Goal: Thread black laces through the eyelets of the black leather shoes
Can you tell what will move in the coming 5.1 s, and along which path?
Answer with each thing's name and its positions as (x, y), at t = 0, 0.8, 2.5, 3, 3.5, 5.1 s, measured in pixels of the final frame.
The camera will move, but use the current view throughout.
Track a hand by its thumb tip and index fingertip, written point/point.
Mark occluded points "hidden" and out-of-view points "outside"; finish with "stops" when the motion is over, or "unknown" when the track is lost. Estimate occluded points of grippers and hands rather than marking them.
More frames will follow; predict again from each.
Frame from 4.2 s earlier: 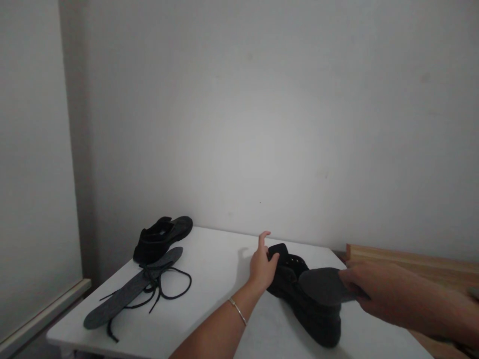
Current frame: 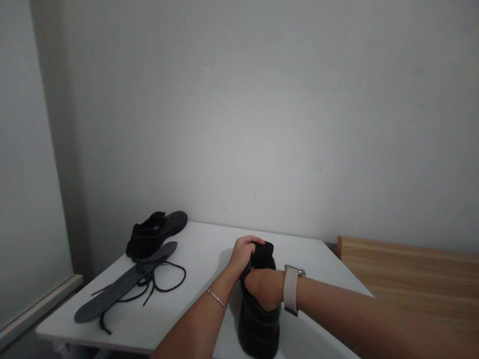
black leather shoe: (260, 309) (261, 299) stops
black shoelace: (163, 278) hidden (177, 279) (176, 277) (176, 277) (251, 227)
left hand: (254, 254)/(264, 245) (189, 260)/(189, 266) (164, 278)/(164, 283) (163, 291)/(168, 289) (166, 283)/(167, 280) unknown

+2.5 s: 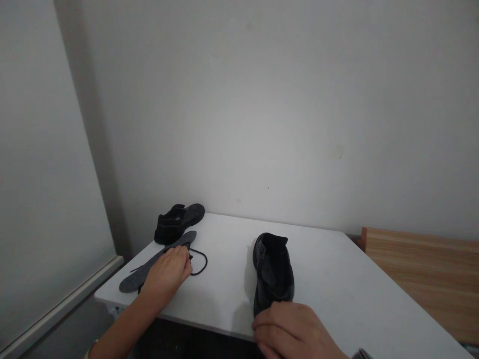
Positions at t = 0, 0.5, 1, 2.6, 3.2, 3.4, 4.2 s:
black shoelace: (197, 261) (196, 259) (195, 259) (265, 216) (272, 242) (272, 244) (270, 247)
left hand: (185, 260)/(186, 264) (186, 271)/(190, 269) (187, 264)/(188, 261) unknown

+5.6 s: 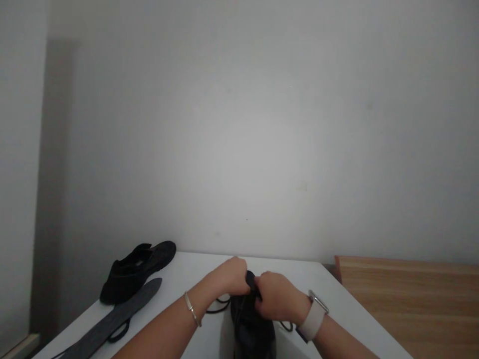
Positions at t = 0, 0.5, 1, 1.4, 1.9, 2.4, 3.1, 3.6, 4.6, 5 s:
black leather shoe: (251, 321) (253, 328) (253, 325) (253, 325) (253, 325) (253, 325) (252, 334) (253, 332) stops
black shoelace: (223, 305) (225, 306) (261, 290) (255, 280) (249, 271) (261, 250) (259, 237) (257, 242) (242, 256) (254, 247)
left hand: (243, 288)/(243, 291) (246, 279)/(250, 280) (255, 259)/(252, 258) (231, 284)/(230, 283) (236, 263)/(236, 260) (255, 265)/(253, 259) (261, 300)/(262, 286) (261, 300)/(264, 284) (246, 288)/(244, 281) (252, 305)/(251, 283)
right hand: (258, 296)/(258, 295) (259, 282)/(252, 281) (252, 264)/(254, 264) (255, 264)/(257, 263) (257, 258)/(258, 258) (274, 212)/(274, 210) (274, 188)/(276, 184) (272, 202)/(274, 197) (254, 225)/(246, 228) (263, 212)/(259, 209)

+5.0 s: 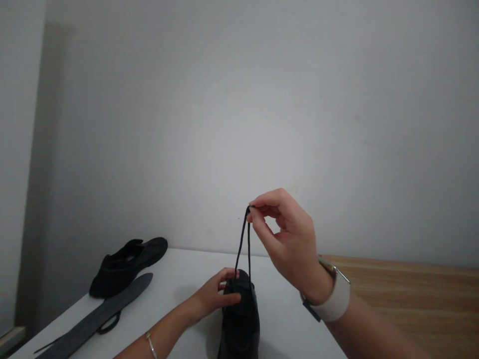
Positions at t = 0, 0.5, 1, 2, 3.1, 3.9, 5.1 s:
black shoelace: (245, 243) (248, 244) (247, 232) (243, 280) (240, 288) (240, 288) (225, 294)
left hand: (241, 297)/(240, 278) (242, 302)/(241, 279) (253, 247)/(253, 246) (169, 235)/(173, 234) (225, 288)/(228, 292) (224, 285)/(230, 280) (228, 285)/(227, 289)
right hand: (255, 213)/(251, 210) (260, 215)/(257, 210) (257, 210)/(254, 205) (332, 260)/(331, 259) (256, 290)/(254, 292) (257, 291)/(251, 292) (239, 285)/(234, 288)

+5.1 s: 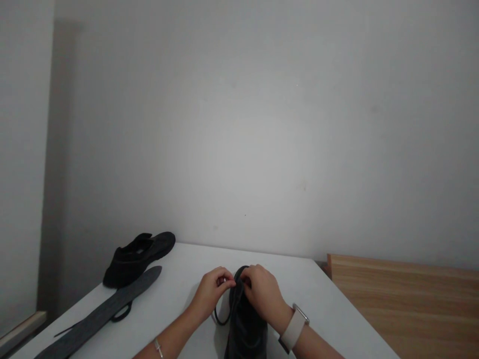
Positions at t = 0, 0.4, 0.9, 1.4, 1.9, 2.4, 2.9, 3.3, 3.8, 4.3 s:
black shoelace: (232, 289) (247, 275) (263, 281) (258, 290) (252, 285) (253, 285) (253, 285) (260, 267) (263, 261) (252, 280)
left hand: (235, 281)/(235, 285) (247, 276)/(247, 277) (229, 230)/(230, 234) (242, 285)/(235, 293) (246, 281)/(240, 290) (247, 282)/(238, 290) (242, 261)/(243, 270) (267, 246)/(274, 257) (266, 247)/(268, 240) (212, 247)/(215, 247)
right hand: (246, 282)/(241, 284) (255, 266)/(252, 268) (322, 223)/(319, 223) (261, 291)/(266, 301) (260, 292)/(270, 303) (277, 302)/(289, 315) (269, 282)/(275, 304) (267, 257)/(265, 272) (267, 253)/(265, 254) (306, 253)/(296, 251)

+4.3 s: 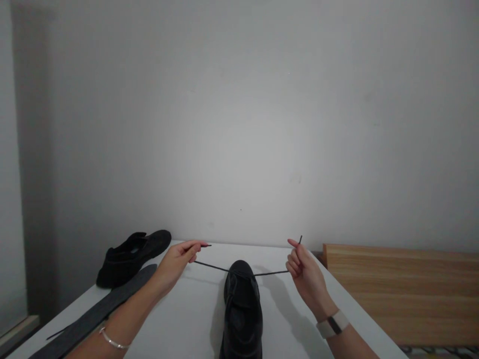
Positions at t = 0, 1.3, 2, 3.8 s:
black shoelace: (244, 273) (241, 279) hidden (234, 282)
left hand: (203, 243)/(207, 243) (231, 280)/(233, 282) (233, 290)/(241, 286) (236, 277)/(227, 284)
right hand: (297, 244)/(289, 243) (257, 283)/(250, 282) (253, 293)/(244, 281) (256, 287)/(264, 295)

